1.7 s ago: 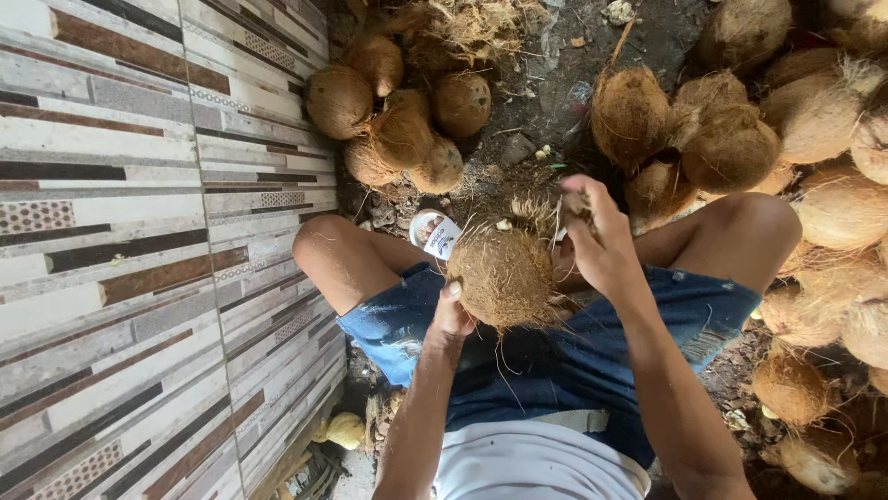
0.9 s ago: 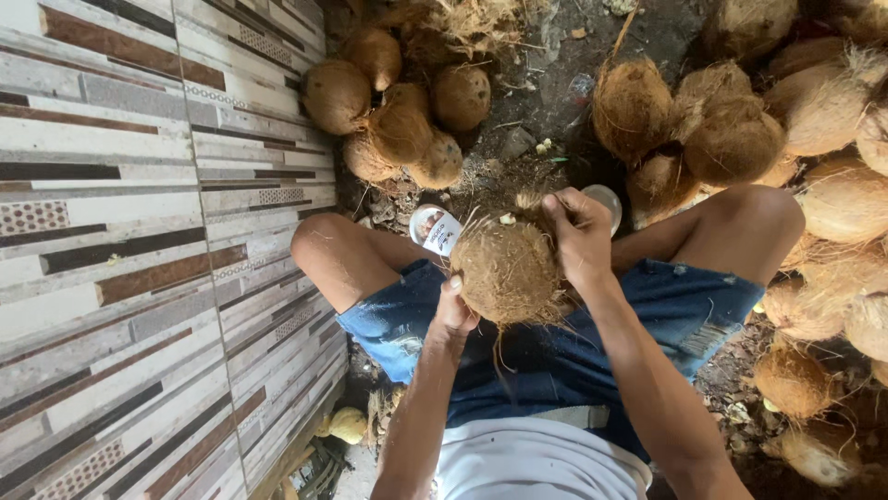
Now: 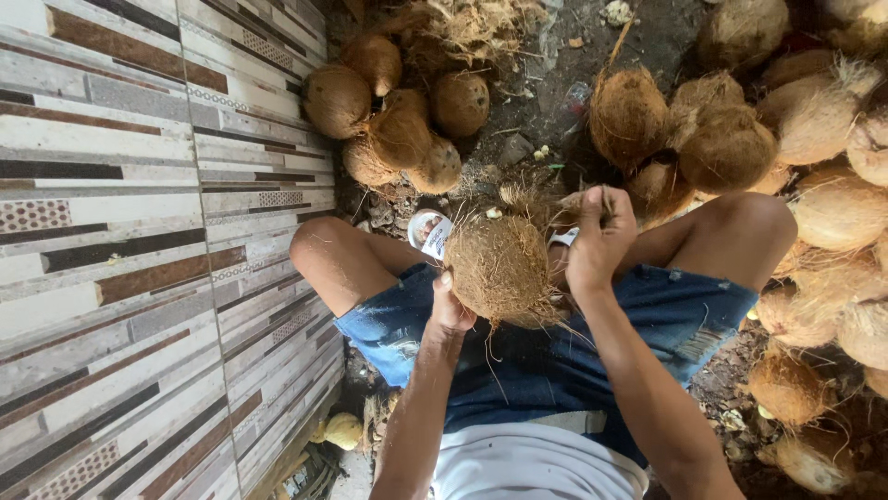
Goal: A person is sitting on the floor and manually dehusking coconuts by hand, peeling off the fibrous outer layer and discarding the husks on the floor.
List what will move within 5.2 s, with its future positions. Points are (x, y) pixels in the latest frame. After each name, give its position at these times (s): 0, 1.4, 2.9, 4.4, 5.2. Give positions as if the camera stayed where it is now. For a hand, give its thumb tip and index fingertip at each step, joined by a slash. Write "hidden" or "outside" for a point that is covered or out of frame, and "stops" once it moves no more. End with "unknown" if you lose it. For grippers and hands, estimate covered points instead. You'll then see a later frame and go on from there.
small dehusked coconut: (497, 267) (466, 261) (501, 272) (504, 278) (497, 280)
tuft of coconut husk fibers: (570, 210) hidden (563, 220) (573, 208) (558, 225)
left hand: (447, 271)/(480, 252) (406, 274)/(448, 235) (453, 266)/(484, 246) (456, 285)/(493, 263) (446, 283)/(483, 262)
right hand: (597, 195)/(585, 204) (611, 200)/(597, 225) (576, 204)/(572, 219) (587, 197)/(580, 219) (530, 241)/(537, 219)

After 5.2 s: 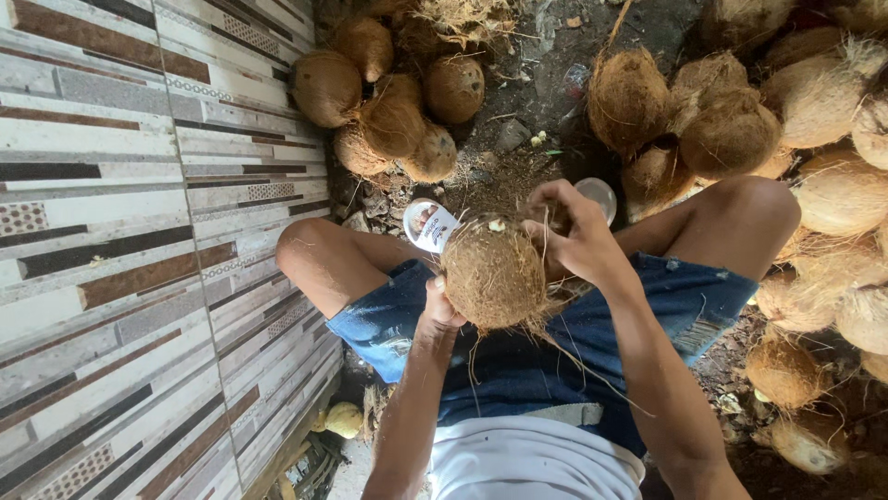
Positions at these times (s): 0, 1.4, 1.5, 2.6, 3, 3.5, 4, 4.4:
small dehusked coconut: (493, 272) (481, 261) (480, 263) (484, 241) (492, 241) (502, 254) (491, 259) (492, 242)
tuft of coconut husk fibers: (554, 217) (615, 159) (600, 175) (539, 148) (490, 28) outside hidden hidden
left hand: (440, 276)/(479, 253) (436, 274)/(475, 253) (436, 273)/(475, 252) (435, 244)/(473, 227) (441, 233)/(475, 214) (442, 239)/(473, 223) (435, 243)/(465, 230) (441, 233)/(462, 223)
right hand: (525, 233)/(532, 211) (602, 161)/(607, 158) (587, 176)/(585, 170) (544, 128)/(549, 159) (486, 35)/(503, 27) outside (414, 20)/outside (447, 17)/outside

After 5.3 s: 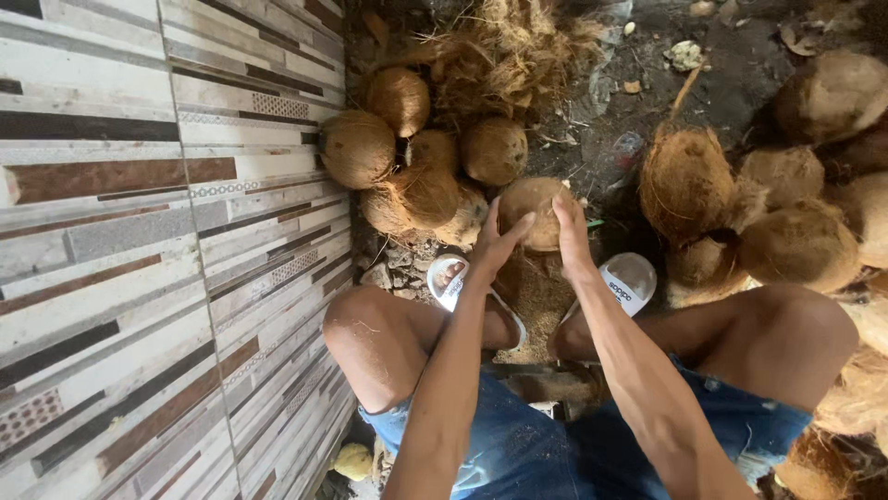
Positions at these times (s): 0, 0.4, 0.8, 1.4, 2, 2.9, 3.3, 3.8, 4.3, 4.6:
small dehusked coconut: (537, 212) (525, 208) (520, 201) (519, 204) stops
large fibrous coconut: (832, 97) (832, 97) (832, 97) (832, 97) (832, 97) (832, 97) (832, 97) (834, 91) (843, 88) outside
left hand: (535, 219)/(498, 203) (533, 222)/(503, 203) (540, 224)/(503, 199) (543, 229)/(512, 213) (573, 281)/(571, 259) (804, 183)/(770, 159) outside/(871, 98) outside/(850, 71) outside/(880, 63) outside
right hand: (548, 194)/(572, 199) (524, 201)/(555, 198) (505, 205)/(550, 178) (514, 223)/(545, 210) (590, 301)/(588, 262) (822, 212)/(837, 198) (805, 137)/(883, 95) (817, 126)/outside (818, 111)/outside outside

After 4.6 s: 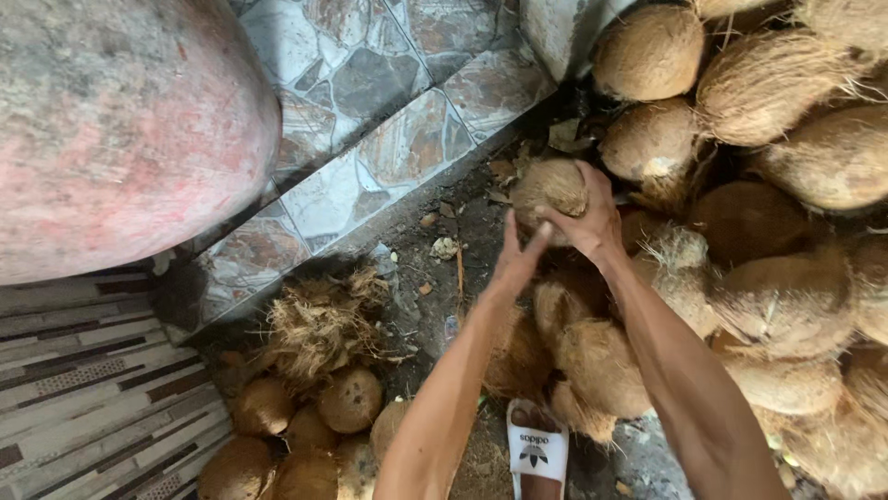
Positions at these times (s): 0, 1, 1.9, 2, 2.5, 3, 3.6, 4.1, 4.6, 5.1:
large fibrous coconut: (552, 199) outside outside outside outside outside outside outside outside outside
left hand: (557, 229)/(514, 215) outside outside outside outside outside outside outside outside outside
right hand: (539, 213)/(580, 168) outside outside outside outside outside outside outside outside outside

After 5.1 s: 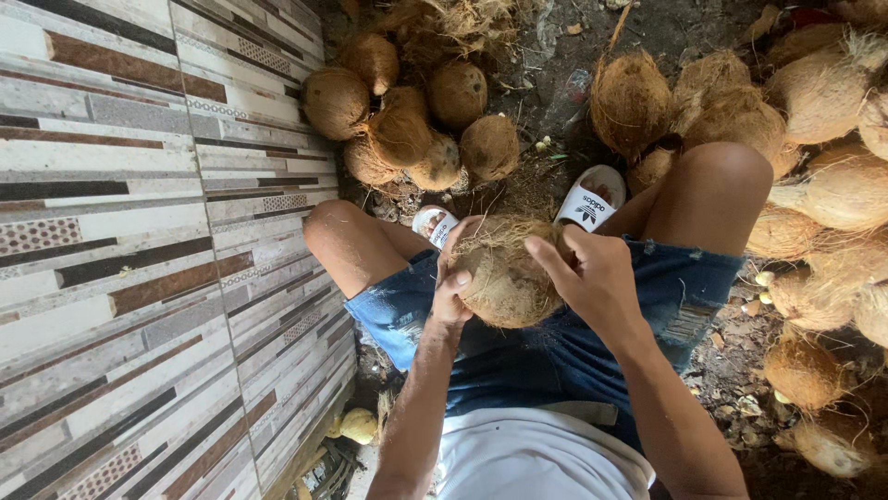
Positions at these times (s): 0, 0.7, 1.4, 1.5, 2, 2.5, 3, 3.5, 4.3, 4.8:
large fibrous coconut: (509, 271) (506, 267) (498, 276) (498, 279) (511, 278) (509, 276) (503, 270) (523, 253) (501, 239) (507, 245)
left hand: (476, 281)/(477, 216) (463, 275)/(467, 217) (444, 248)/(477, 236) (438, 250)/(474, 241) (448, 245)/(479, 238) (449, 240)/(474, 232) (447, 241)/(476, 228) (449, 230)/(496, 232) (458, 240)/(470, 218) (463, 241)/(475, 221)
right hand: (536, 245)/(566, 277) (527, 261)/(561, 288) (574, 224)/(561, 248) (562, 231)/(550, 228) (553, 230)/(547, 238) (590, 225)/(568, 245) (545, 228)/(549, 241) (558, 246)/(555, 261) (519, 274)/(553, 258) (567, 234)/(576, 276)

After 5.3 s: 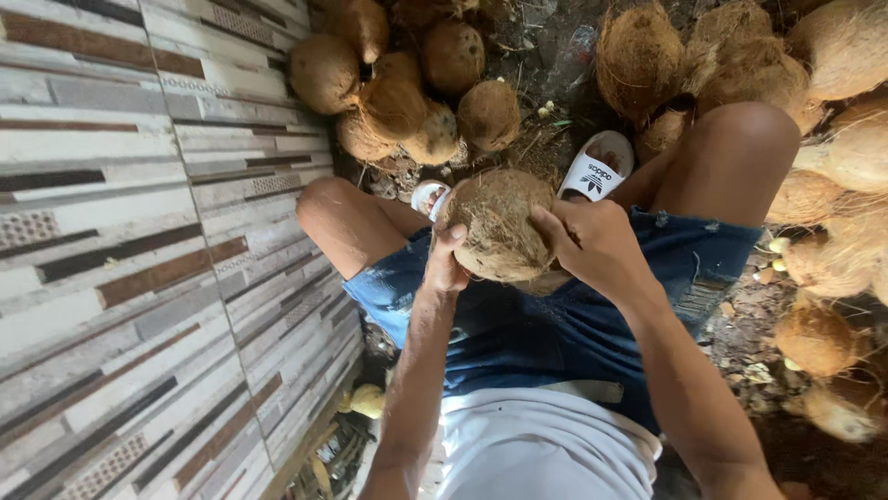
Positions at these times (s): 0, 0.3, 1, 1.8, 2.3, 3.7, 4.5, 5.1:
large fibrous coconut: (502, 225) (508, 235) (510, 228) (520, 222) (512, 230) (498, 231) (487, 228) (480, 226)
left hand: (469, 227)/(465, 186) (453, 232)/(466, 194) (463, 238)/(463, 177) (468, 228)/(467, 175) (471, 245)/(467, 178) (452, 252)/(451, 184) (433, 244)/(437, 192) (426, 237)/(435, 196)
right hand: (534, 209)/(564, 256) (542, 225)/(576, 269) (543, 250)/(573, 268) (589, 210)/(607, 262) (536, 253)/(595, 266) (546, 230)/(583, 283) (580, 221)/(566, 184) (527, 255)/(542, 247)

